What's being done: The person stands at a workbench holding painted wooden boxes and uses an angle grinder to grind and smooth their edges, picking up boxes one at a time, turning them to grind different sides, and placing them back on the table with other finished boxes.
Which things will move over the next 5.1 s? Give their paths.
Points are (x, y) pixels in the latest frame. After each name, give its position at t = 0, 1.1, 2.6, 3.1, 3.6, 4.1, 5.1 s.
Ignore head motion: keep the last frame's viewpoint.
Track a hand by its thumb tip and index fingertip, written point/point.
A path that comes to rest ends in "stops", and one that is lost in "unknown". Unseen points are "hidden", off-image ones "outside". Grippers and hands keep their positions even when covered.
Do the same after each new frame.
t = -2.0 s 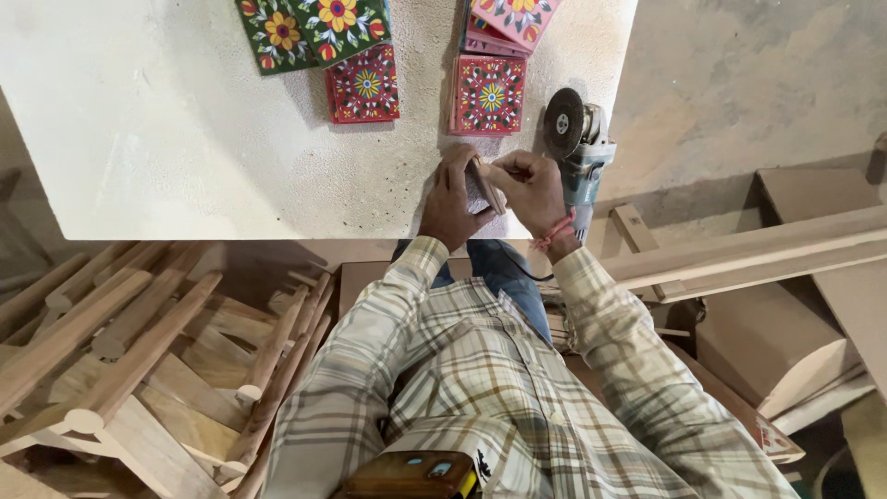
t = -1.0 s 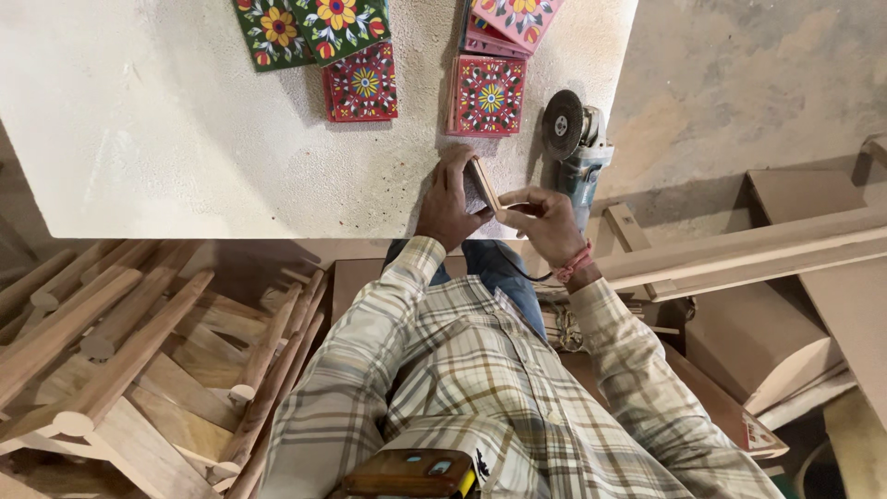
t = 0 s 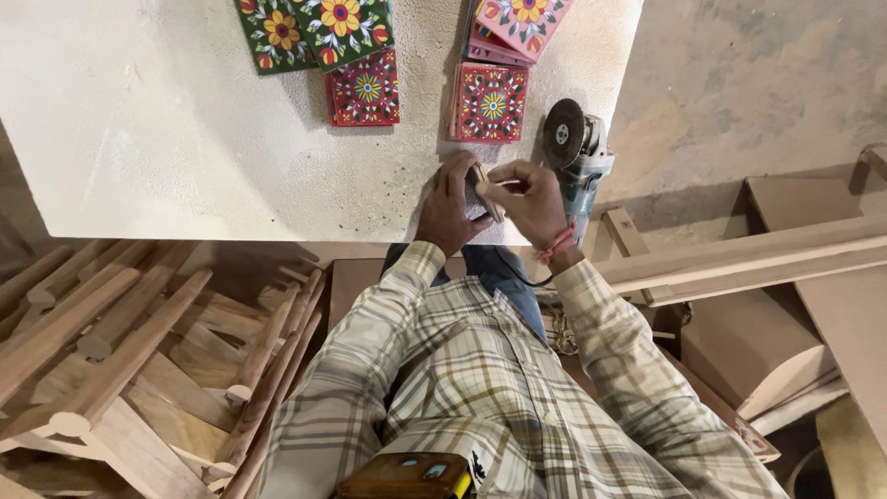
blue floral painted tile: (484, 194) (532, 188) (518, 241) (495, 258) (479, 238) (458, 216) (455, 208)
red floral painted tile: (489, 193) hidden hidden hidden hidden (489, 216) (493, 193)
left hand: (493, 221)/(472, 158) (508, 212)/(497, 166) (506, 249)/(484, 181) (488, 256)/(485, 218) (477, 273)/(472, 200) (456, 246)/(445, 180) (486, 210)/(470, 176)
right hand: (485, 186)/(489, 182) (548, 201)/(552, 182) (533, 255)/(538, 225) (519, 271)/(513, 247) (511, 224)/(495, 227) (510, 217)/(505, 206) (607, 213)/(590, 191)

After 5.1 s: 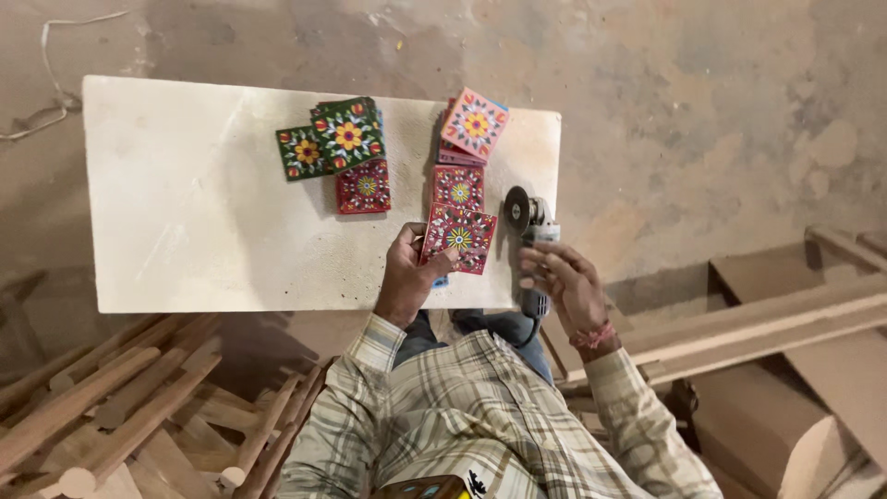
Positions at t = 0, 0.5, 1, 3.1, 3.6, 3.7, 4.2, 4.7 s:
red floral painted tile: (459, 240) (431, 221) (461, 235) hidden hidden hidden (570, 208) (568, 208)
angle grinder: (536, 243) (536, 243) (553, 224) (641, 257) stops
left hand: (454, 251)/(441, 230) (438, 228)/(421, 210) (470, 240)/(465, 230) unknown
right hand: (551, 256)/(537, 242) (537, 264)/(557, 252) (544, 260)/(548, 240) (621, 244)/(602, 255) (616, 241)/(600, 250) (618, 240)/(600, 252) (613, 241)/(600, 254) (609, 239)/(596, 255)

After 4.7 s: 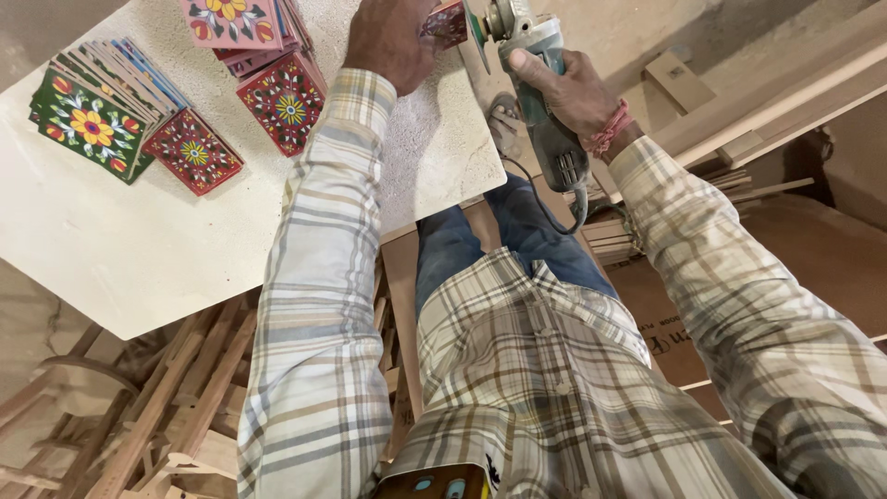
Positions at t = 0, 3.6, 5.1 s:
right hand: (513, 62)/(521, 83) (505, 72)/(504, 95) (507, 73)/(501, 88)

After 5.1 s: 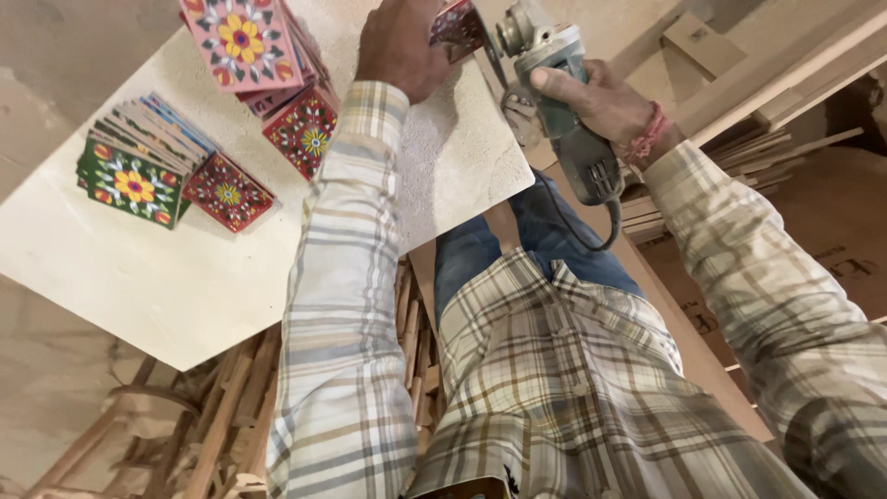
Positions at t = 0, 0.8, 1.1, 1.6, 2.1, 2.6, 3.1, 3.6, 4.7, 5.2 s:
red floral painted tile: (456, 29) (468, 55) (469, 55) (467, 55) (464, 56) (462, 59) (463, 57) (460, 55) stops
angle grinder: (563, 100) (610, 163) (608, 196) (573, 116) (566, 108) (570, 106) (597, 95) (577, 122) (575, 111) (573, 112)
left hand: (441, 43)/(441, 10) (454, 68)/(460, 55) (456, 67)/(462, 53) (448, 68)/(456, 57) (444, 68)/(450, 55) (449, 78)/(451, 67) (451, 72)/(454, 66) (448, 67)/(447, 62) (456, 62)/(457, 53) (443, 82)/(452, 57)
right hand: (535, 79)/(527, 92) (613, 164)/(579, 136) (602, 183)/(580, 182) (557, 69)/(539, 98) (534, 67)/(523, 98) (556, 77)/(541, 108) (593, 84)/(566, 96) (550, 108)/(546, 116) (543, 91)/(543, 117) (542, 109)/(538, 98)

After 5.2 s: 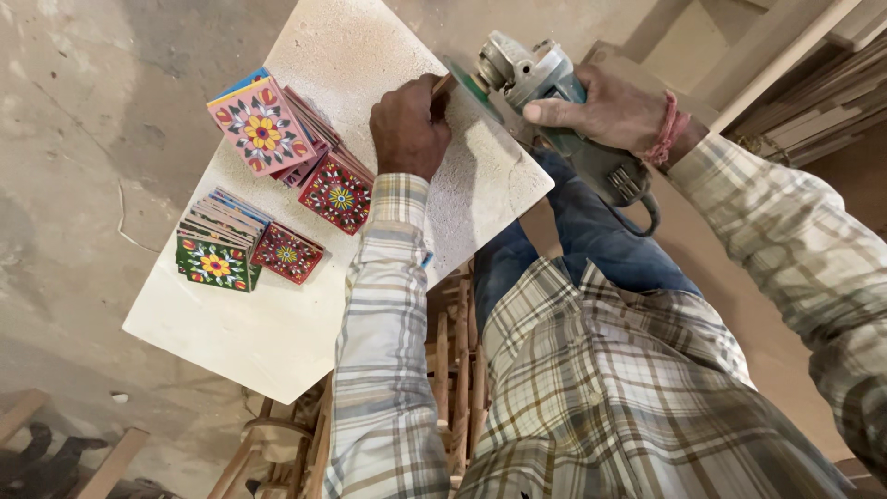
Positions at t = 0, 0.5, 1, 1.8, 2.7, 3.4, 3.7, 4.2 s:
blue floral painted tile: (427, 258) (427, 258) (427, 258) (427, 258) (427, 258) (427, 258) (427, 258) (384, 283)
red floral painted tile: (442, 89) (443, 89) (445, 86) (307, 342) outside outside outside (405, 284)
angle grinder: (561, 111) (559, 110) (590, 88) (406, 115) (457, 129) (232, 391) stops
left hand: (438, 113)/(441, 90) (443, 93)/(441, 85) (442, 91)/(459, 68) (306, 345)/(286, 333) outside outside outside (387, 327)/(327, 295)
right hand: (525, 118)/(528, 105) (521, 105)/(536, 110) (563, 98)/(572, 105) (390, 97)/(367, 134) (481, 202)/(492, 149) outside/(165, 479) outside/(192, 429) (431, 285)/(434, 275)

